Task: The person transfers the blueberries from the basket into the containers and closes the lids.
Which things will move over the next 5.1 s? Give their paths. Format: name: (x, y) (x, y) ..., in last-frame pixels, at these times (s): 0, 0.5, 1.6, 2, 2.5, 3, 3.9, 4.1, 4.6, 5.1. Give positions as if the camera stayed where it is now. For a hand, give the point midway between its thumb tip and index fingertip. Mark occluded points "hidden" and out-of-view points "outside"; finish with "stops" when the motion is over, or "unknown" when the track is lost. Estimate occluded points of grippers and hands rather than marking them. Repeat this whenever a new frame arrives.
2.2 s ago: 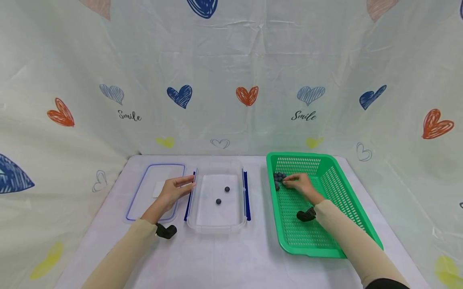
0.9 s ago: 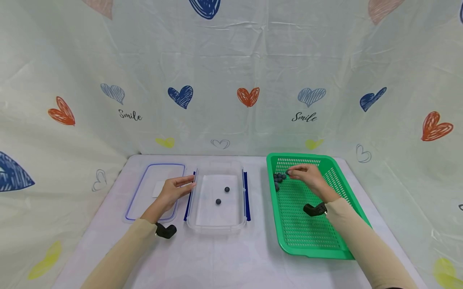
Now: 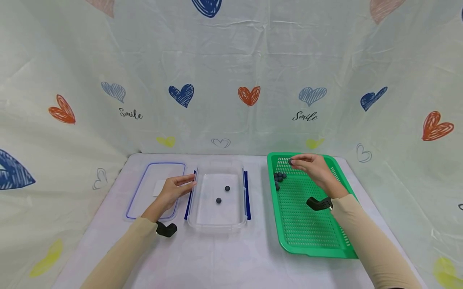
blueberry: (291, 161) (287, 158) (267, 154) (260, 153) (250, 155) (239, 161) (228, 173) (226, 176) (223, 183) (222, 187)
right hand: (291, 160) (287, 157) (267, 154) (260, 153) (250, 155) (237, 160) (226, 172) (224, 176) (222, 183) (220, 188)

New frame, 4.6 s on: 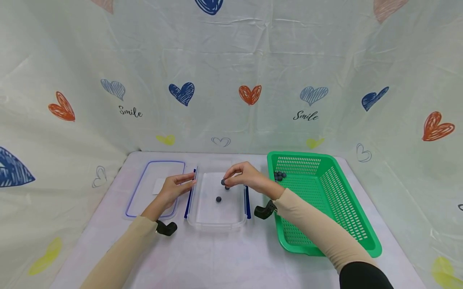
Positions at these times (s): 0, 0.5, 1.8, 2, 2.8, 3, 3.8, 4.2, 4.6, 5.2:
blueberry: (224, 182) (222, 187) (203, 187) stops
right hand: (222, 182) (220, 187) (224, 185) (226, 183) (245, 170) (250, 168) (273, 165) (279, 171) (281, 177) (280, 182)

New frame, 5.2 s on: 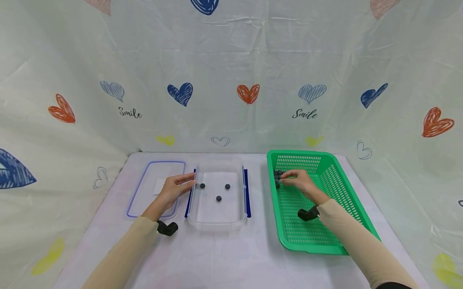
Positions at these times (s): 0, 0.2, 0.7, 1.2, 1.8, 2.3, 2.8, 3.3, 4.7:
blueberry: (278, 185) (278, 185) (278, 185) (278, 185) (278, 186) (278, 186) (278, 183) (278, 177) (281, 163)
right hand: (280, 181) (279, 181) (278, 184) (276, 186) (276, 186) (276, 187) (277, 184) (280, 178) (282, 163)

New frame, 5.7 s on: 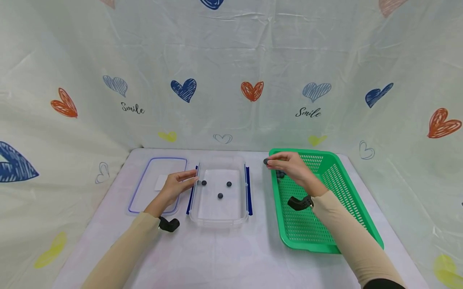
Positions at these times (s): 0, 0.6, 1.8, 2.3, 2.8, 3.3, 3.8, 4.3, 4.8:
blueberry: (266, 161) (251, 163) (233, 177) (232, 181) (229, 187) (226, 202) stops
right hand: (266, 161) (250, 164) (232, 177) (230, 181) (229, 186) (232, 182) (244, 173) (259, 166) (272, 165)

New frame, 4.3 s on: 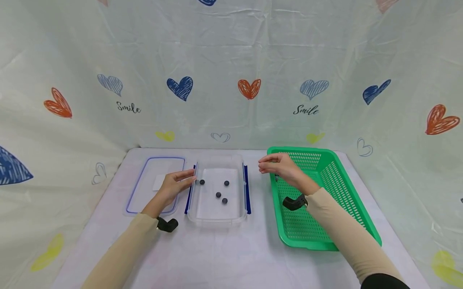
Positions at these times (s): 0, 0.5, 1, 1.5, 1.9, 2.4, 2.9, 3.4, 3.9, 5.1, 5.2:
right hand: (257, 165) (270, 163) (277, 164) (278, 169) (279, 172) (278, 175) (277, 177) (276, 179) stops

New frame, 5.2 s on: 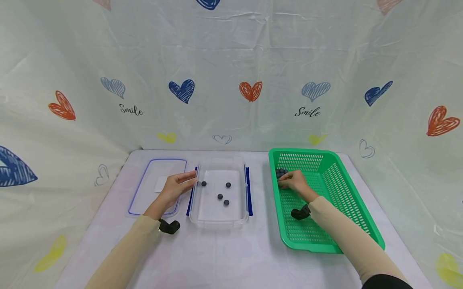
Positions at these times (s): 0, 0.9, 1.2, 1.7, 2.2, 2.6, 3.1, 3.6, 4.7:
blueberry: (279, 181) (281, 177) (283, 173) (285, 170) (286, 166) (281, 162) (274, 160) (265, 160) (249, 166)
right hand: (278, 183) (281, 177) (283, 173) (285, 170) (285, 166) (281, 163) (274, 161) (265, 161) (248, 167)

